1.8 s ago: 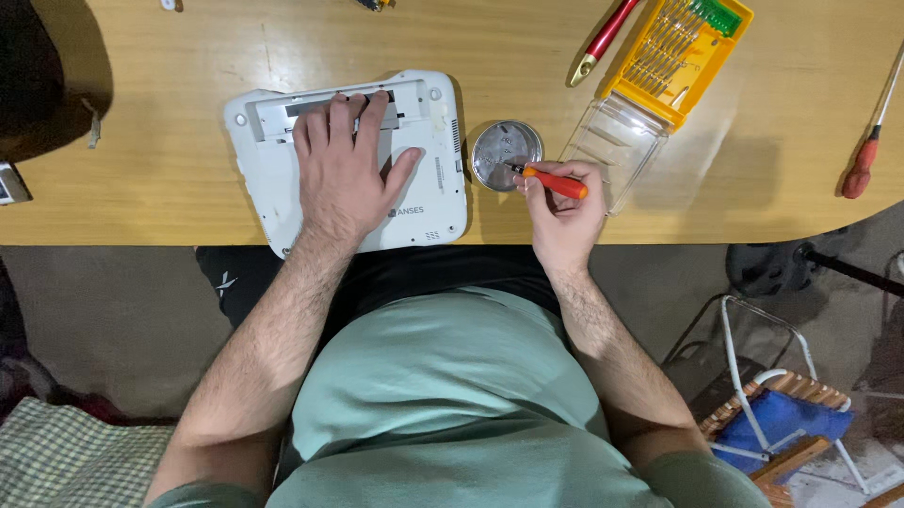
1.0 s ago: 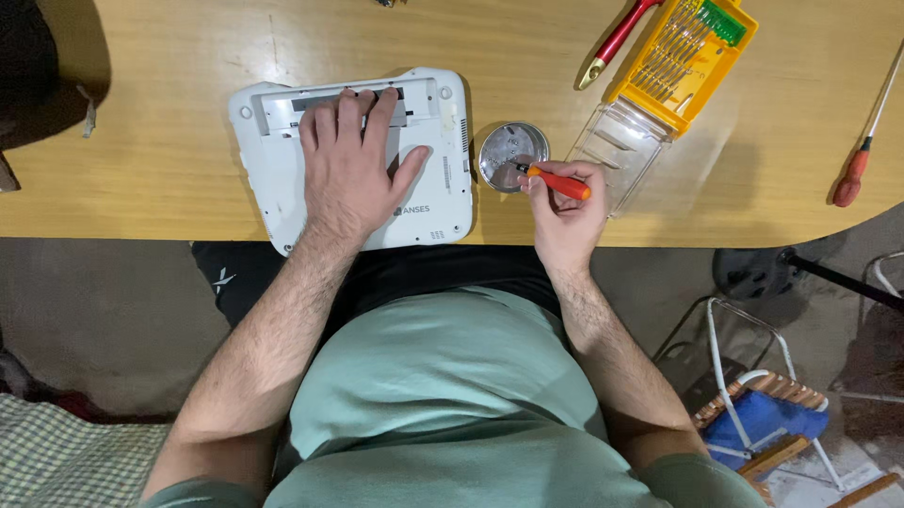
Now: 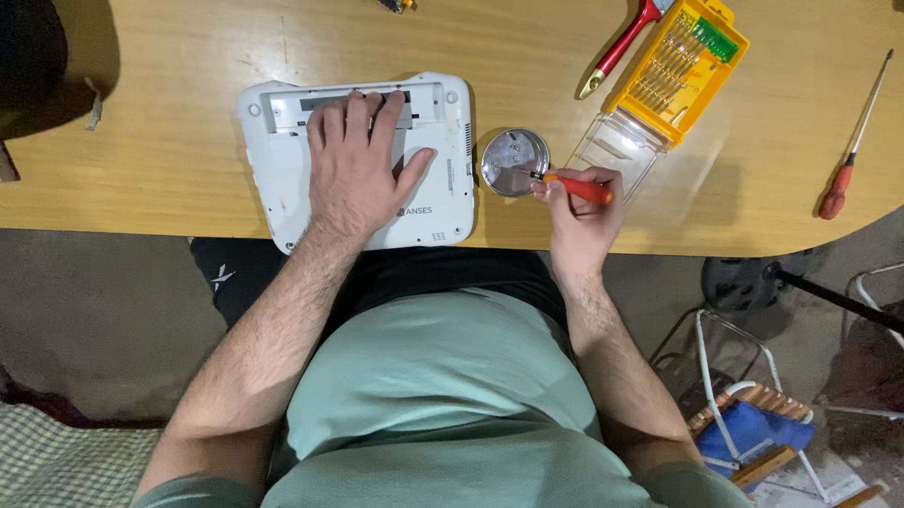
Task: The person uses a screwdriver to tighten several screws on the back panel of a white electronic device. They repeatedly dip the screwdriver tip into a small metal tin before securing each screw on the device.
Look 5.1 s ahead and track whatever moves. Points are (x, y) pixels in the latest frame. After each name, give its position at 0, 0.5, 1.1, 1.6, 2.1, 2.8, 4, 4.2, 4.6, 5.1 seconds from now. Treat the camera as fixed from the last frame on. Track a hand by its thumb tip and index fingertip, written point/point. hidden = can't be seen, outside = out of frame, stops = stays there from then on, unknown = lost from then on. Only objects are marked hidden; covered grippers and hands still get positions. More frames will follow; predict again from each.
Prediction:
orange-handled precision screwdriver: (568, 185) (539, 169) (354, 96) (337, 94) (336, 92) (339, 94) (342, 119) (341, 120) (334, 118) (334, 118)
left hand: (430, 149)/(394, 94) (357, 130)/(343, 110) (300, 117)/(269, 89) (337, 143)/(298, 105) (345, 143)/(300, 96) (350, 144)/(301, 99) (343, 143)/(301, 104) (341, 142)/(300, 102) (325, 138)/(302, 101) (325, 138)/(302, 98)
right hand: (556, 181)/(578, 182) (531, 170)/(558, 157) (347, 91)/(376, 76) (335, 90)/(359, 83) (331, 95)/(351, 87) (332, 93)/(355, 91) (346, 123)/(348, 145) (344, 126)/(347, 150) (337, 123)/(335, 147) (330, 128)/(333, 148)

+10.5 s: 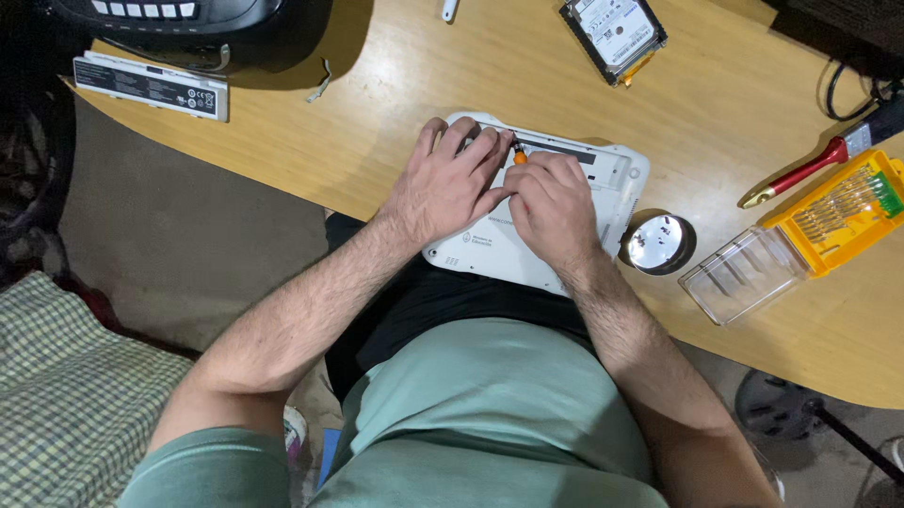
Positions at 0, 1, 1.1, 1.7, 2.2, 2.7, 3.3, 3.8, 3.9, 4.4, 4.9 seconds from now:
orange-handled precision screwdriver: (521, 159) (539, 168) (546, 164) (547, 148) (535, 134) (523, 137) (524, 138) (517, 131) (525, 131) stops
left hand: (516, 186)/(503, 140) (510, 183)/(506, 137) (512, 184)/(507, 136) (544, 206)/(505, 135) stops
right hand: (518, 178)/(506, 191) (535, 169)/(532, 176) (539, 163)/(546, 159) (549, 151)/(547, 148) (540, 134)/(536, 135) (535, 137)/(525, 145) (529, 143)/(553, 145) (522, 128)/(552, 135) (523, 135)/(551, 127) stops

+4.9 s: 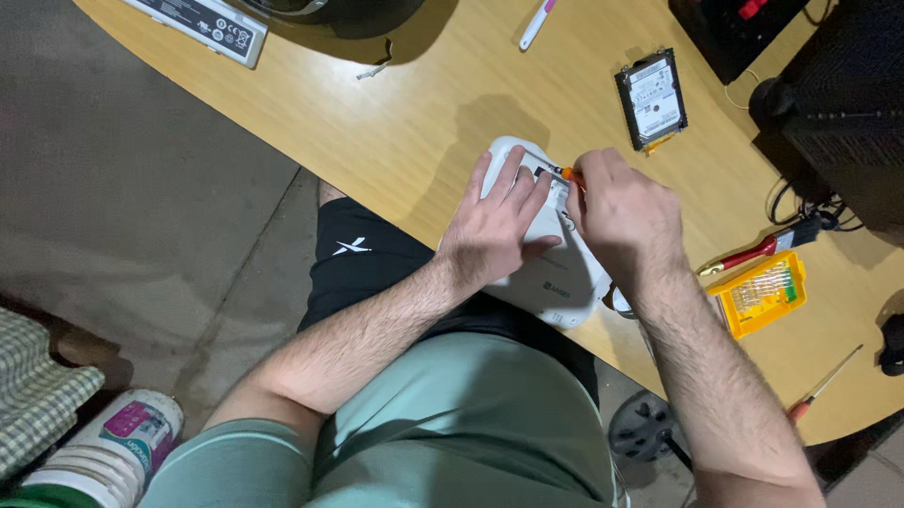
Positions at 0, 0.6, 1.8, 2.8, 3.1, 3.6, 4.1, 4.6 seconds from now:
orange-handled precision screwdriver: (571, 175) (560, 174) (567, 173) (581, 343) (623, 350) (669, 321) (677, 319) (682, 319)
left hand: (562, 243)/(546, 176) (561, 240)/(545, 176) (562, 241)/(544, 178) (558, 241)/(557, 172) (553, 239)/(557, 183) (561, 250)/(571, 206) (561, 250)/(573, 208) (565, 247)/(579, 213)
right hand: (571, 182)/(588, 176) (570, 172)/(593, 186) (570, 180)/(580, 176) (576, 343)/(588, 333) (623, 345)/(624, 338) (659, 313)/(679, 321) (666, 311)/(684, 319) (676, 313)/(688, 318)

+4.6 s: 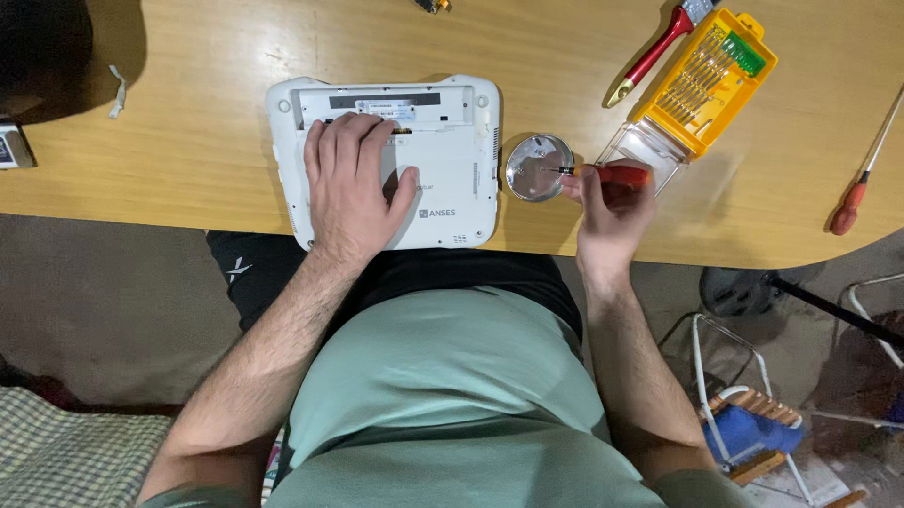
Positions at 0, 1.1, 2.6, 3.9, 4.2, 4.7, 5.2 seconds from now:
orange-handled precision screwdriver: (597, 172) (453, 115) (414, 91) (384, 90) (391, 92) (378, 96) (371, 92)
left hand: (412, 167)/(391, 125) (397, 149)/(393, 126) (412, 156)/(374, 111) (420, 154)/(376, 96) stops
right hand: (587, 169)/(604, 168) (446, 110)/(459, 100) (400, 91)/(420, 80) (392, 89)/(383, 85) (379, 81)/(415, 104) (391, 89)/(396, 96) (380, 91)/(391, 90)

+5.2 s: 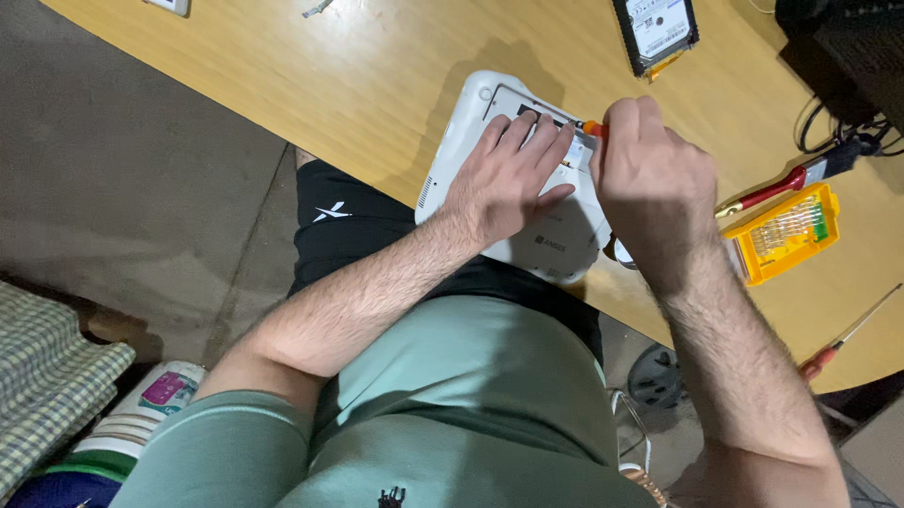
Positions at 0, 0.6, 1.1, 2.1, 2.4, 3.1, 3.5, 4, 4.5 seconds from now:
orange-handled precision screwdriver: (595, 128) (598, 132) (592, 132) (583, 129) (585, 129) (591, 129) (593, 130) (605, 289) (663, 298)
left hand: (572, 187)/(568, 130) (573, 187)/(568, 130) (573, 187)/(569, 130) (570, 188)/(567, 131) (570, 186)/(568, 130) (570, 185)/(567, 130) (575, 182)/(568, 130) (569, 185)/(567, 127) (495, 175)/(495, 138)
right hand: (602, 132)/(617, 137) (595, 141)/(619, 139) (604, 135)/(625, 147) (600, 132)/(619, 154) (598, 130)/(618, 144) (595, 134)/(612, 135) (603, 136)/(612, 138) (600, 283)/(606, 277) (653, 290)/(662, 294)

